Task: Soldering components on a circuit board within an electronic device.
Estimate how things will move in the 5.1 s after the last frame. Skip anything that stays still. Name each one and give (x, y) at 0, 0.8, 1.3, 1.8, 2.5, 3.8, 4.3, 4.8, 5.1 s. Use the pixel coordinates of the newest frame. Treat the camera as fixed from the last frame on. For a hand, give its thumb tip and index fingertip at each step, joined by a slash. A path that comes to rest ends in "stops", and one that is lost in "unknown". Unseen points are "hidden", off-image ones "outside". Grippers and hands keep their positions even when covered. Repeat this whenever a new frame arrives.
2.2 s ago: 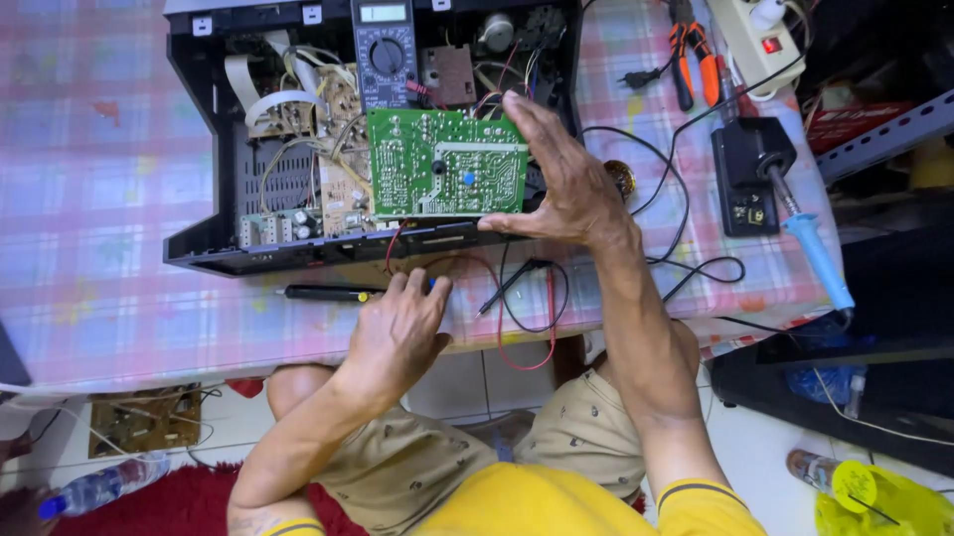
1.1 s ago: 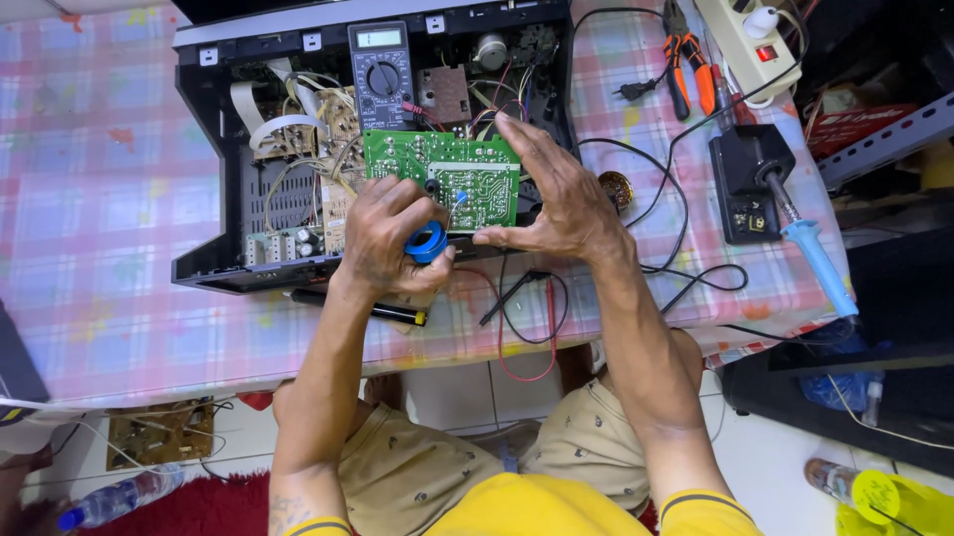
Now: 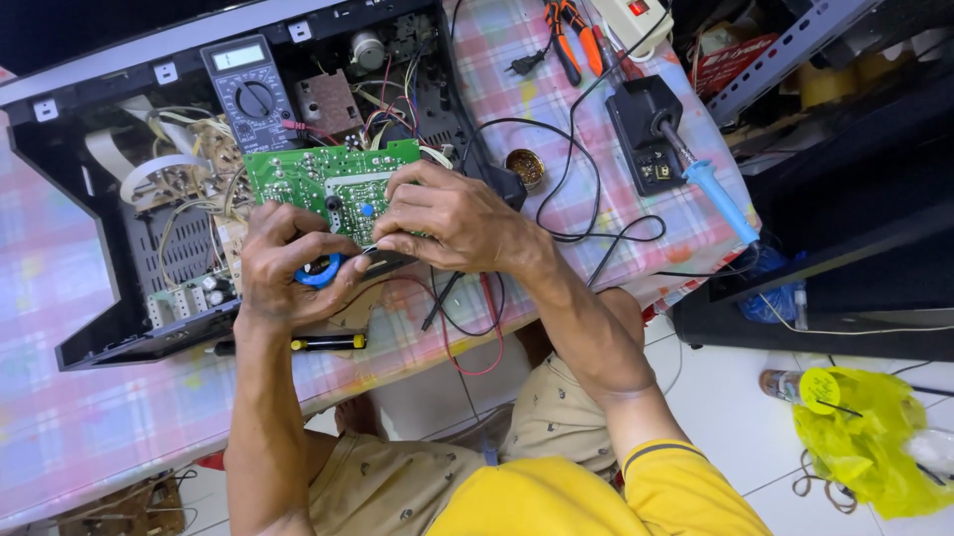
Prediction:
blue-handled soldering iron: (704, 179) (711, 180) (770, 250) (515, 163) (499, 189) (490, 193) stops
left hand: (361, 258)/(353, 254) (354, 238)/(338, 246) stops
right hand: (379, 239)/(378, 236) (741, 203)/(749, 183) (809, 304)/(793, 256) (538, 175)/(545, 140) (518, 182)/(515, 168) (508, 182)/(508, 174) (510, 188)/(512, 180) stops

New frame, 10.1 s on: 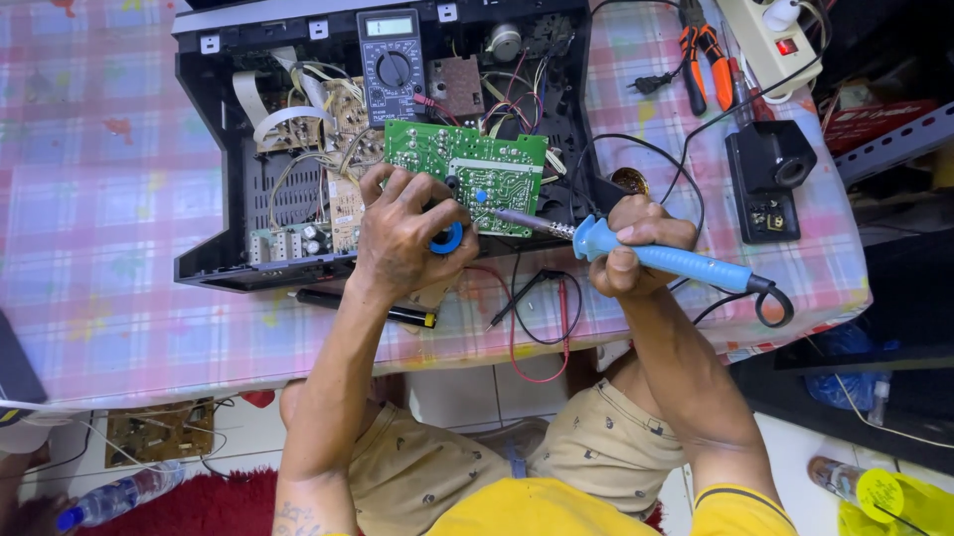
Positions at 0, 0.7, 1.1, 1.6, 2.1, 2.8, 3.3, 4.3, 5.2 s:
blue-handled soldering iron: (611, 244) (611, 241) (611, 240) (614, 238) (614, 233) (609, 237) (614, 245) (609, 242) outside
right hand: (623, 245)/(622, 237) (624, 240)/(629, 232) (622, 238)/(629, 229) (624, 236)/(632, 229) (627, 236)/(630, 228) (619, 237)/(623, 229) (632, 251)/(636, 241) (622, 244)/(624, 234) outside

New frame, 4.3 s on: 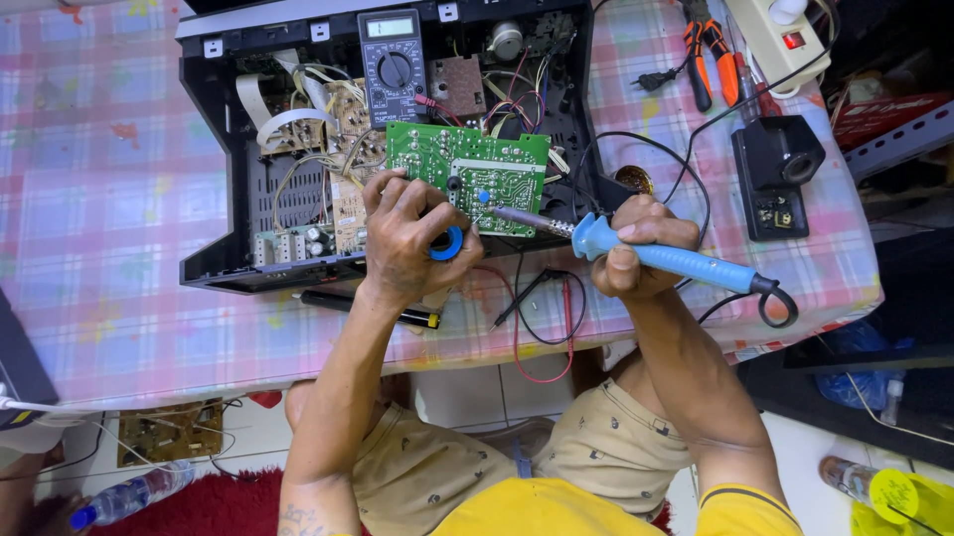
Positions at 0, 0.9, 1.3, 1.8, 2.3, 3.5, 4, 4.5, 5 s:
blue and yellow solder spool: (444, 243) (440, 243) (445, 245) (447, 244) (447, 243) (453, 253) (490, 292) (494, 281) (494, 281)
blue-handled soldering iron: (610, 243) outside (895, 192) (876, 214) (861, 230) stops
left hand: (470, 221)/(455, 231) (467, 222)/(454, 226) (473, 222)/(455, 229) (471, 223)/(456, 224) (469, 221)/(455, 224) (476, 234)/(462, 235) (517, 292)/(503, 265) (507, 294)/(481, 259) (431, 199)/(390, 140)
right hand: (624, 244)/(627, 234) outside (919, 187)/(911, 185) (896, 208)/(895, 221) (833, 204)/(784, 244) (483, 242)/(522, 125) (485, 231)/(522, 123) (489, 236)/(520, 122) (484, 241)/(518, 126)

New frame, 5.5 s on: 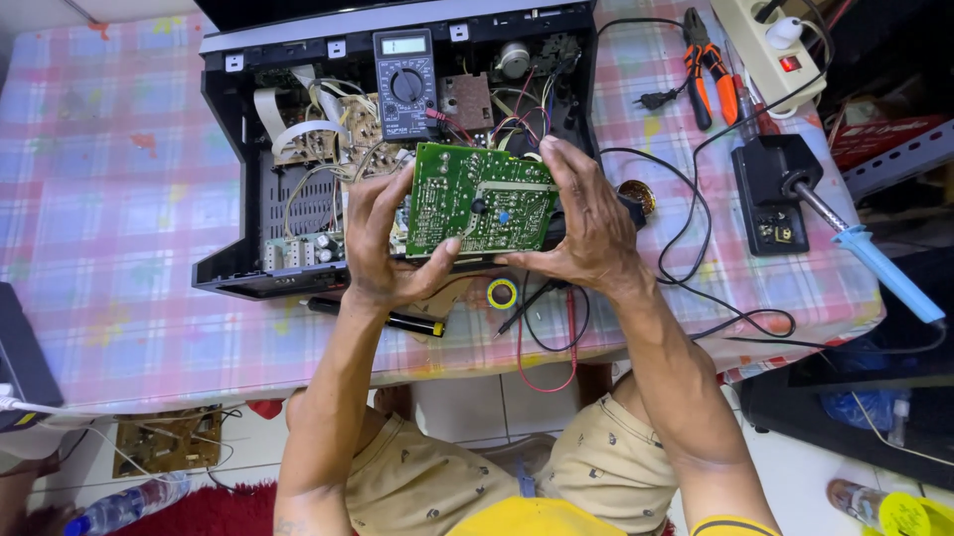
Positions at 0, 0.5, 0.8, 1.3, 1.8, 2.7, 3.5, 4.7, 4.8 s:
green and tan circuit board: (480, 201) (505, 199) (504, 208) (501, 182) (508, 162) (515, 181) (491, 186) (492, 160) (493, 159)
left hand: (455, 240)/(406, 163) (473, 286)/(391, 183) (460, 256)/(447, 195) (440, 227)/(414, 176) (469, 223)/(430, 177) (464, 239)/(436, 196) (460, 244)/(439, 205) (436, 195)/(417, 158) (438, 196)/(417, 160)
right hand: (493, 253)/(536, 145) (539, 276)/(569, 140) (565, 269)/(553, 147) (542, 235)/(559, 144) (566, 183)/(606, 125) (541, 198)/(569, 145) (505, 167)/(518, 129) (549, 181)/(561, 168) (548, 182)/(563, 167)

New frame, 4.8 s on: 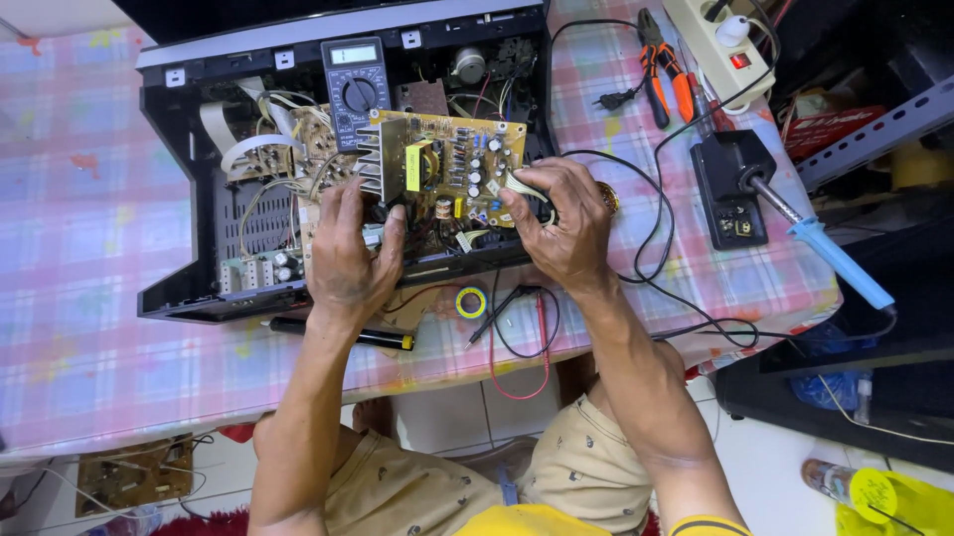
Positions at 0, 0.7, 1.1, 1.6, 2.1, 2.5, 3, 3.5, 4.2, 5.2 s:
left hand: (393, 209)/(370, 174) (400, 211)/(372, 178) (411, 226)/(378, 189) (410, 225)/(379, 190) (416, 227)/(383, 192) (399, 215)/(360, 176) (408, 221)/(369, 179) (416, 228)/(375, 185) (413, 226)/(376, 183) (422, 228)/(383, 183)
right hand: (504, 190)/(518, 176) (504, 202)/(519, 173) (479, 222)/(524, 160) (483, 209)/(500, 192) (486, 208)/(497, 201) (493, 221)/(517, 167) (563, 169)/(551, 142) (559, 177)/(541, 147) (560, 167)/(546, 147) (499, 204)/(537, 133)

